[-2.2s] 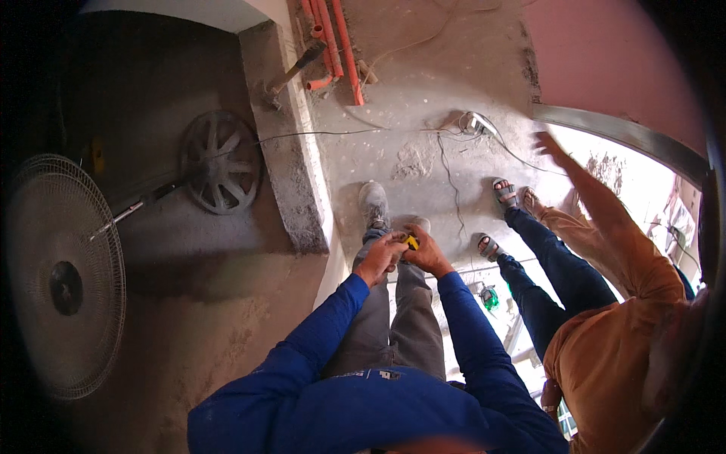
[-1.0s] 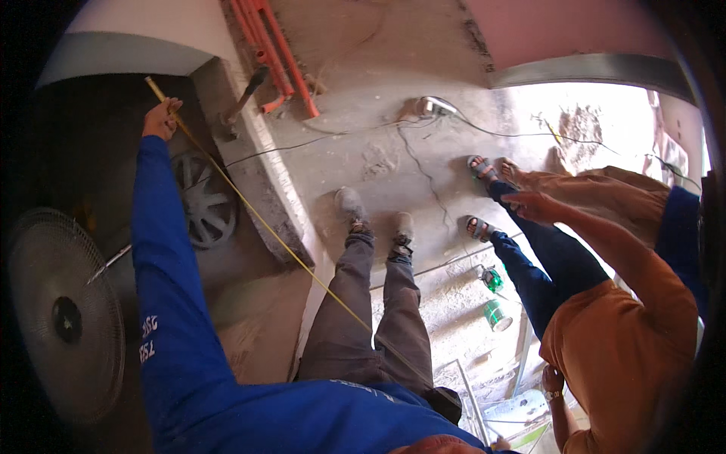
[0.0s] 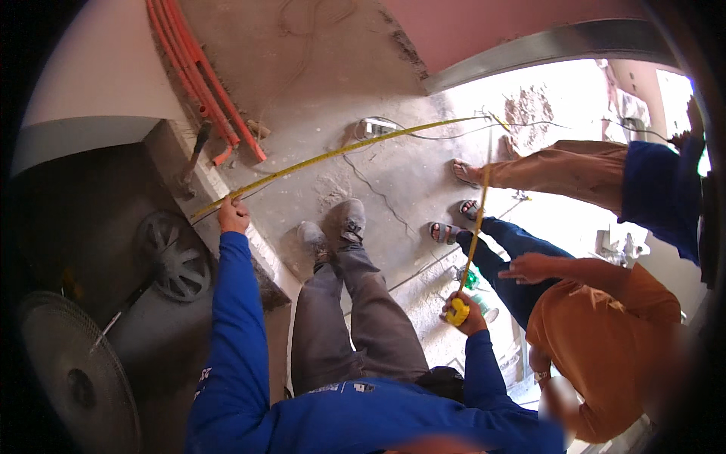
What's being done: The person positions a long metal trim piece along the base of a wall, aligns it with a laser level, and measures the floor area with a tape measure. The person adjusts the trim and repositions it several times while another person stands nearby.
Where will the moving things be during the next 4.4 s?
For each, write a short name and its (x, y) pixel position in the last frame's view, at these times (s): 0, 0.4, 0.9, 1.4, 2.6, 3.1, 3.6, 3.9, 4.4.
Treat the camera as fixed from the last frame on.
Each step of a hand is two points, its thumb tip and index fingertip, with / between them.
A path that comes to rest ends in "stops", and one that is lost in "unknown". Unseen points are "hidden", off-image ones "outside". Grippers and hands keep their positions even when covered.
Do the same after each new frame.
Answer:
yellow tape measure: (456, 312) (489, 237) (461, 224) (437, 239) (408, 218) (410, 222) (424, 185) (428, 189) (439, 178)
left hand: (227, 195)/(234, 194) (242, 199)/(248, 199) (268, 196)/(271, 197) (284, 169)/(287, 169) (256, 183)/(259, 179) (257, 190)/(258, 190) (251, 194)/(255, 193) stops
right hand: (461, 292)/(454, 297) (498, 217)/(491, 219) (477, 205)/(469, 208) (460, 221)/(452, 224) (413, 200)/(407, 202) (418, 206)/(411, 209) (427, 175)/(420, 176) (432, 177)/(424, 178) (444, 168)/(438, 169)

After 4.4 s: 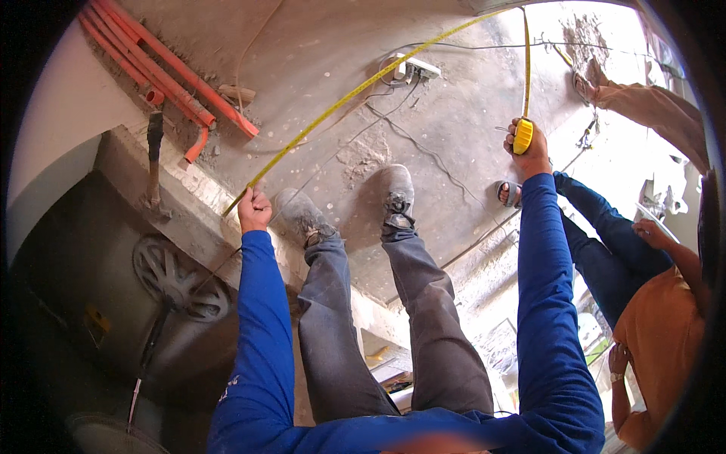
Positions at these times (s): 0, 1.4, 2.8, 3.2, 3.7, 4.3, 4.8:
yellow tape measure: (523, 136) (510, 135) (505, 139) (506, 135) (506, 135) (506, 142) (507, 142)

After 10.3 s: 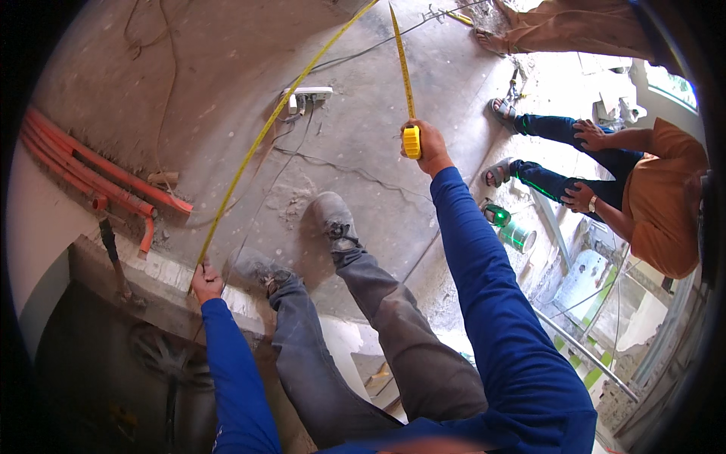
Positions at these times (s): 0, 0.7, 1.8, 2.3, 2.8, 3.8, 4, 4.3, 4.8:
yellow tape measure: (412, 142) (495, 192) (527, 220) (510, 197) (507, 187) (508, 156) stops
left hand: (197, 264)/(201, 255) (196, 262)/(200, 252) (344, 290)/(345, 285) (328, 280)/(327, 274) (334, 283)/(327, 279) (319, 290)/(317, 282) (318, 291)/(315, 284) (315, 292)/(312, 284) (310, 295)/(312, 293)
right hand: (412, 122)/(403, 126) (491, 174)/(484, 178) (522, 200)/(522, 199) (512, 167)/(508, 166) (505, 157)/(503, 158) (502, 134)/(503, 131) (500, 130)/(502, 128) (499, 124)/(495, 125) (503, 131)/(504, 127)

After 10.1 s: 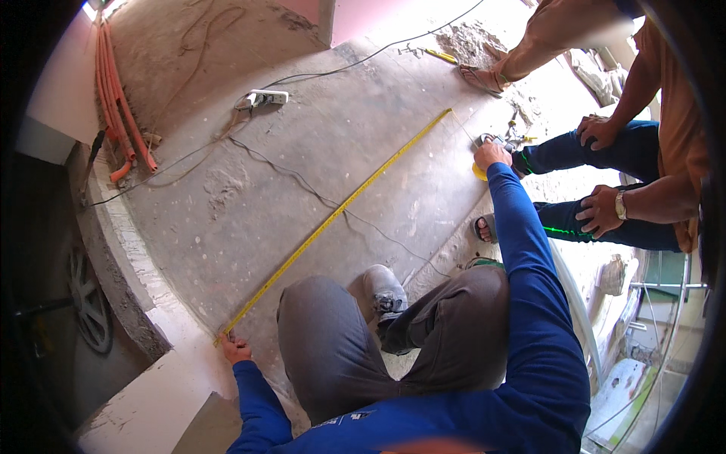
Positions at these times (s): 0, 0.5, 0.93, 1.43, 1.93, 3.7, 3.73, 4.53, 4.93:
yellow tape measure: (481, 169) (480, 170) (478, 169) (478, 170) (479, 171) (401, 126) (393, 128) (367, 137) (349, 144)
left hand: (218, 332)/(224, 327) (218, 333)/(224, 327) (217, 331)/(223, 325) (217, 331)/(223, 326) (218, 332)/(223, 326) (157, 165)/(162, 163) (157, 171)/(162, 168) (170, 190)/(171, 188) (148, 196)/(156, 194)
right hand: (482, 151)/(483, 153) (482, 151)/(482, 152) (480, 152)/(480, 152) (481, 151)/(482, 152) (481, 154)/(482, 155) (455, 151)/(455, 153) (447, 156)/(448, 155) (415, 137)/(414, 150) (362, 135)/(356, 143)

